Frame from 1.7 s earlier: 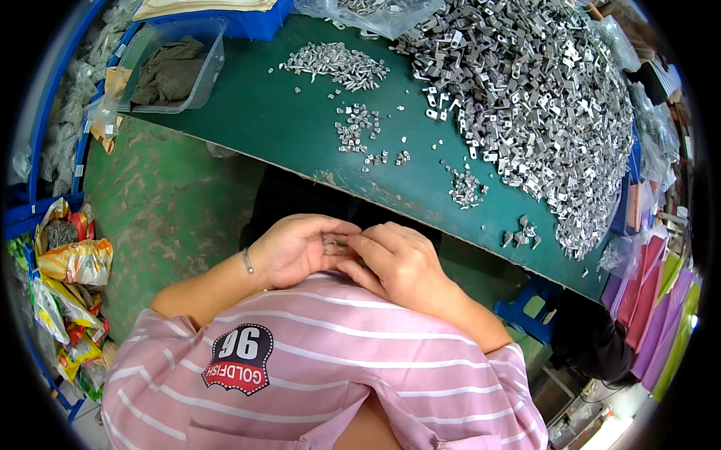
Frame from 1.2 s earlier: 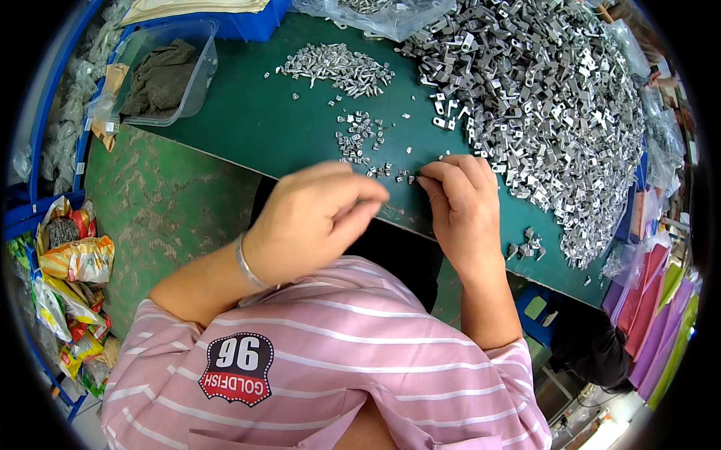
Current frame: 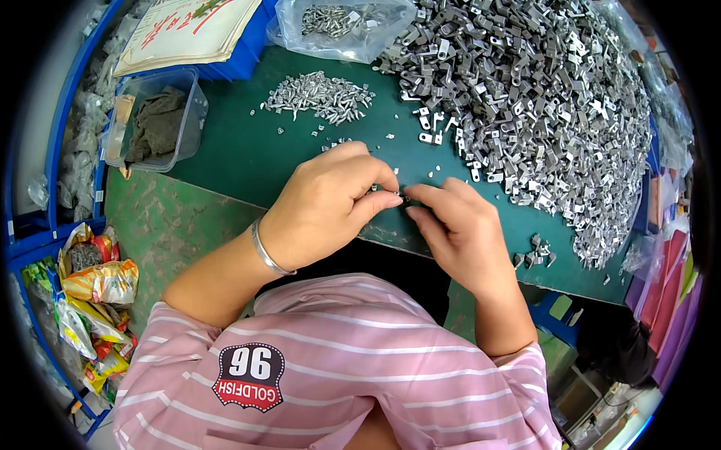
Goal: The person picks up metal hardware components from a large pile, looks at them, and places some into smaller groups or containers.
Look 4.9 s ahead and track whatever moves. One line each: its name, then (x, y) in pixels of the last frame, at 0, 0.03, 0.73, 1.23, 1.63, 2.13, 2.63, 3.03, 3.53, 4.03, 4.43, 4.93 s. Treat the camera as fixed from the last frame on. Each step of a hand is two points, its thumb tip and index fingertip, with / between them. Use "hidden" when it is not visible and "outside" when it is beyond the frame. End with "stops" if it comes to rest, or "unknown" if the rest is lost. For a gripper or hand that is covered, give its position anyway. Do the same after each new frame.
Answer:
handful of small metal pieces: hidden hidden hidden hidden (337, 215) (318, 203) (300, 192) (336, 178) (319, 182) (301, 187) (287, 192) hidden
small square metal piece: (407, 200) (406, 201) (429, 225) (432, 234) hidden hidden hidden hidden hidden hidden hidden hidden
small square metal piece: (400, 195) (400, 196) (418, 221) (400, 213) hidden hidden hidden hidden hidden hidden hidden hidden
left hand: (388, 197)/(386, 188) (387, 198)/(385, 188) (401, 208)/(422, 213) (388, 193)/(398, 214) (338, 177)/(360, 177) (387, 206)/(392, 198) (300, 162)/(315, 158) (346, 181)/(354, 174) (358, 190)/(363, 184) (307, 160)/(316, 156) (296, 177)/(306, 174) (357, 217)/(356, 205)
right hand: (423, 209)/(420, 198) (421, 208)/(418, 197) (423, 235)/(430, 219) (426, 243)/(436, 226) (472, 212)/(471, 207) (417, 205)/(417, 200) (392, 198)/(392, 192) (400, 203)/(403, 197) (397, 194)/(393, 188) (400, 193)/(397, 188) (413, 197)/(410, 188) (396, 207)/(395, 199)

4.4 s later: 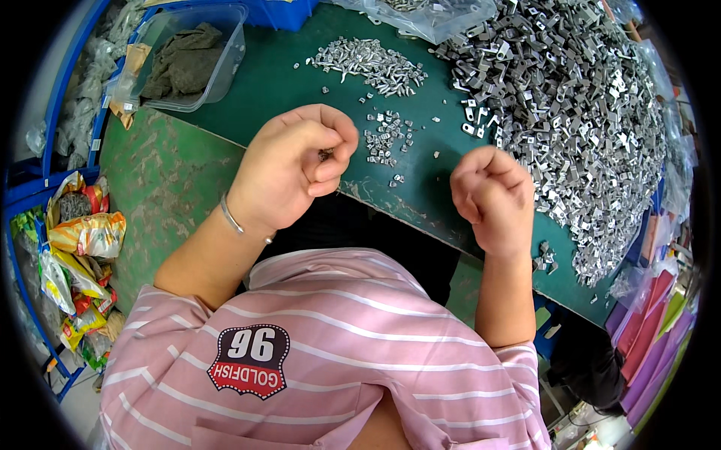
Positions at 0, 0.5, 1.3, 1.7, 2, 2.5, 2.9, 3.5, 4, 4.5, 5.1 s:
handful of small metal pieces: (326, 154) hidden hidden (340, 170) (340, 167) (311, 151) hidden hidden hidden hidden hidden
left hand: (338, 141)/(351, 139) (387, 193)/(389, 181) (380, 189)/(382, 178) (373, 180)/(374, 173) (373, 177)/(377, 171) (342, 161)/(350, 154) (369, 168)/(368, 159) (371, 175)/(379, 167) (378, 184)/(385, 176) (374, 188)/(380, 185) (374, 185)/(379, 178)
right hand: (450, 183)/(449, 174) (426, 190)/(427, 182) (440, 189)/(439, 188) (419, 186)/(421, 178) (435, 178)/(437, 169) (503, 208)/(508, 200) (432, 194)/(424, 171) (433, 193)/(431, 181) (449, 183)/(449, 176) (431, 186)/(430, 180) (444, 200)/(442, 192)

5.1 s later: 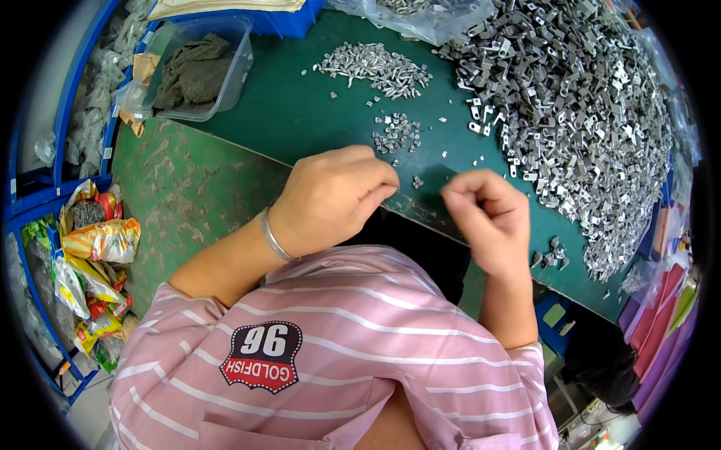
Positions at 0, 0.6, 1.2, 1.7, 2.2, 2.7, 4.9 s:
handful of small metal pieces: hidden (351, 148) hidden hidden (356, 184) hidden hidden
left hand: (384, 187)/(389, 179) (374, 167)/(379, 157) (389, 174)/(393, 166) (389, 181)/(396, 171) (374, 161)/(373, 160) (408, 193)/(410, 186) unknown
right hand: (454, 199)/(451, 192) (436, 192)/(442, 188) (438, 203)/(440, 194) (435, 213)/(448, 206) (500, 214)/(501, 208) (448, 202)/(450, 194) (503, 194)/(504, 185)

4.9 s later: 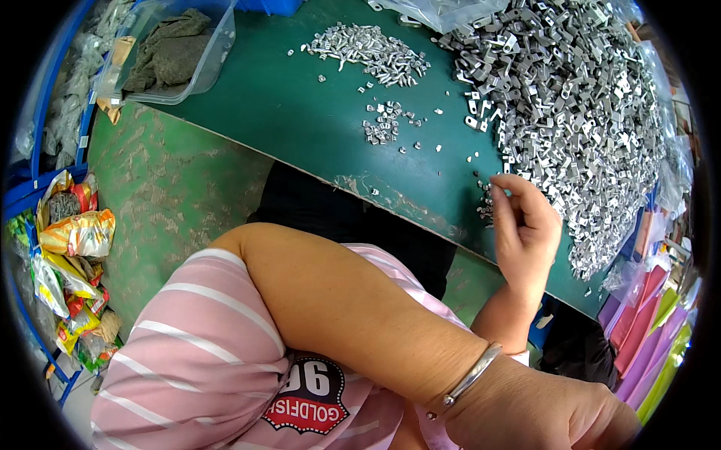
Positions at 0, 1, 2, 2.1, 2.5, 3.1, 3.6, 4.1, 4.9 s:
handful of small metal pieces: hidden hidden hidden (280, 100) (284, 102) (289, 105) (293, 108) (301, 129) hidden
right hand: (495, 191)/(496, 182) (445, 144)/(441, 137) (424, 160)/(423, 150) (427, 161)/(428, 151) (434, 132)/(430, 124) (415, 133)/(417, 125) (450, 152)/(448, 142) (454, 137)/(448, 136) (401, 117)/(397, 108)

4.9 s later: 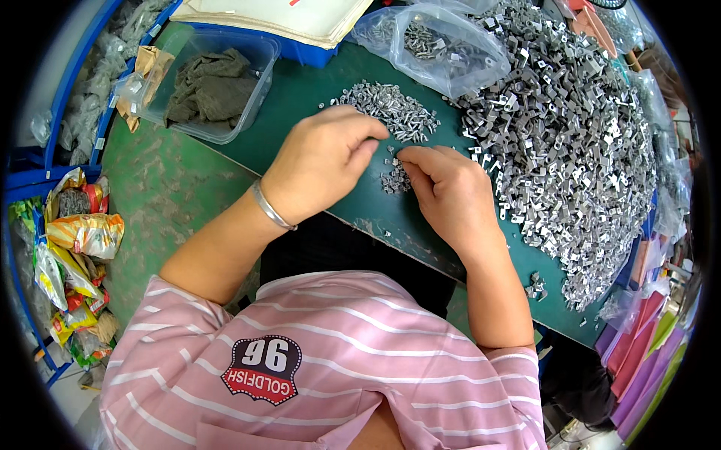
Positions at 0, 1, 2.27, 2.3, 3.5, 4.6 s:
left hand: (372, 143)/(379, 134) (336, 145)/(355, 149) (399, 191)/(405, 184) (400, 192)/(405, 185) (399, 201)/(406, 195) (407, 210)/(410, 204)
right hand: (413, 168)/(410, 159) (490, 240)/(490, 231) (442, 204)/(441, 192) (437, 204)/(436, 192) (438, 217)/(440, 211) (421, 218)/(423, 208)

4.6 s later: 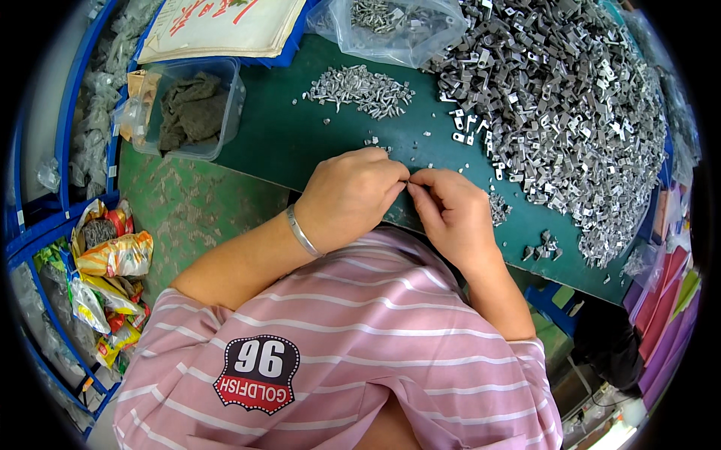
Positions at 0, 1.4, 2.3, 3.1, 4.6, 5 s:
left hand: (398, 183)/(400, 177) (370, 180)/(370, 171) (356, 177)/(357, 169) (365, 181)/(367, 173) (351, 175)/(357, 173) (378, 182)/(378, 177)
right hand: (414, 189)/(415, 179) (408, 191)/(400, 179) (403, 180)/(401, 173) (408, 181)/(404, 171) (474, 178)/(466, 178) (423, 188)/(419, 180)

